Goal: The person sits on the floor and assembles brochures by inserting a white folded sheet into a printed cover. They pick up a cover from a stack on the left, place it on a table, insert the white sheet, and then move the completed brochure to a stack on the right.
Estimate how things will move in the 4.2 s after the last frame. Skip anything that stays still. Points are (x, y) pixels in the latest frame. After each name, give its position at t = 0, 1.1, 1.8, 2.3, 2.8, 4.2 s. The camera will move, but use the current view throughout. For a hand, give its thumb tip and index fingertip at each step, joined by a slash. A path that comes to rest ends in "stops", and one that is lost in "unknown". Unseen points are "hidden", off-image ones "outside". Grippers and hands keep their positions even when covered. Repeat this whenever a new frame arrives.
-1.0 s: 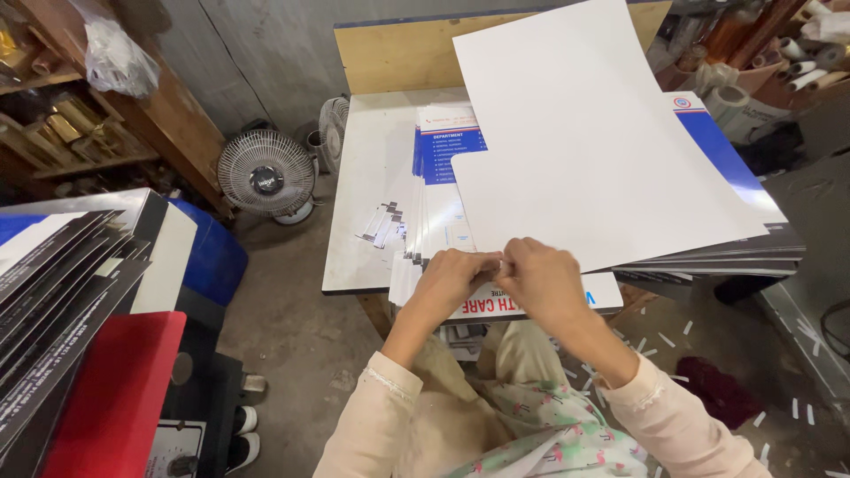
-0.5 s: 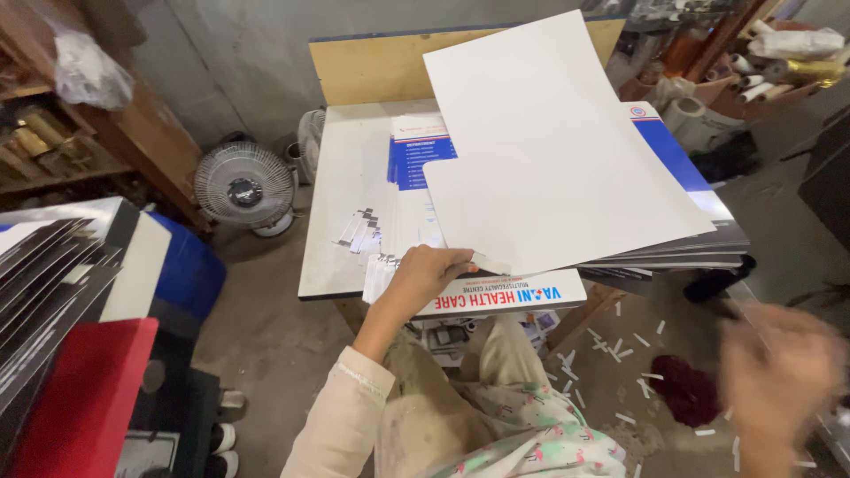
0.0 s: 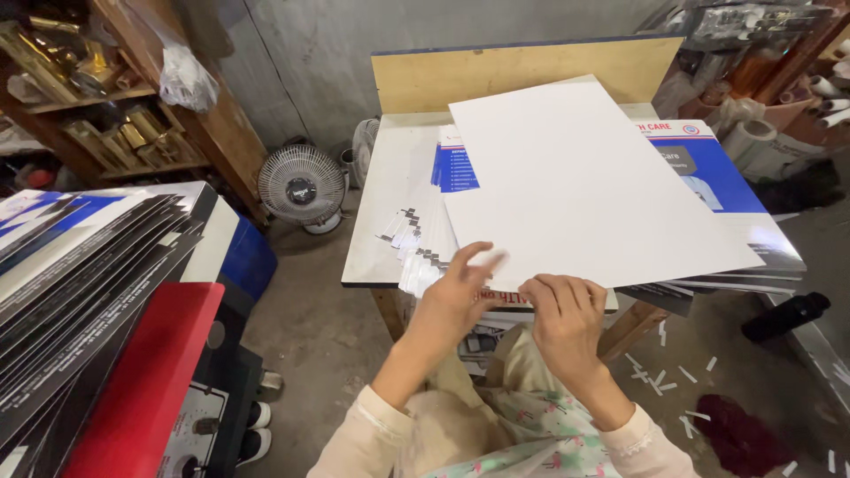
printed folder with white inside: (584, 186) (559, 205) (460, 205) (454, 186) (452, 189) (513, 182)
left hand: (493, 296)/(498, 266) (479, 317)/(490, 259) (507, 247)/(484, 221) (503, 224)/(494, 200) (491, 227)/(487, 201) (511, 244)/(509, 211)
right hand: (533, 292)/(529, 285) (621, 318)/(619, 325) (633, 261)/(644, 255) (617, 231)/(635, 208) (554, 270)/(584, 215) (550, 288)/(589, 251)

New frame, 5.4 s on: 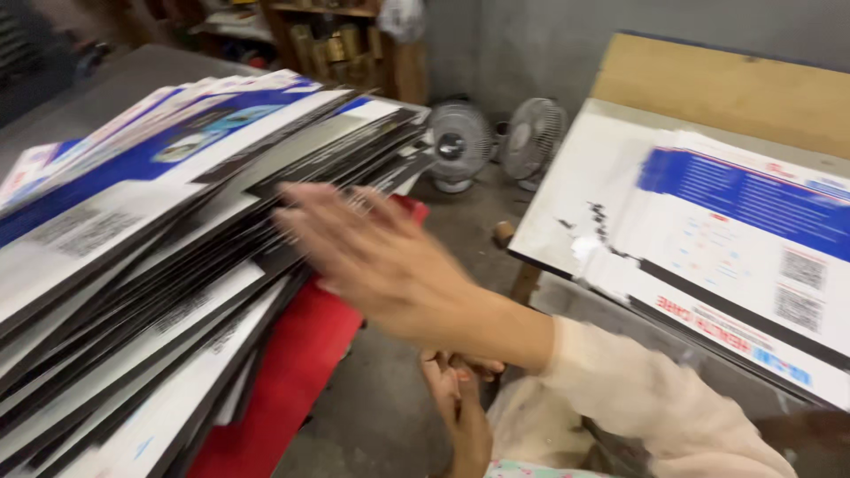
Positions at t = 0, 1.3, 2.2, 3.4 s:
printed folder with white inside: (757, 246) outside (784, 205) outside
left hand: (461, 370)/(446, 335) outside (793, 298)/(793, 259) (722, 199)/(742, 164)
right hand: (355, 283)/(323, 221) outside (816, 306)/(833, 263) (799, 338)/(784, 316)

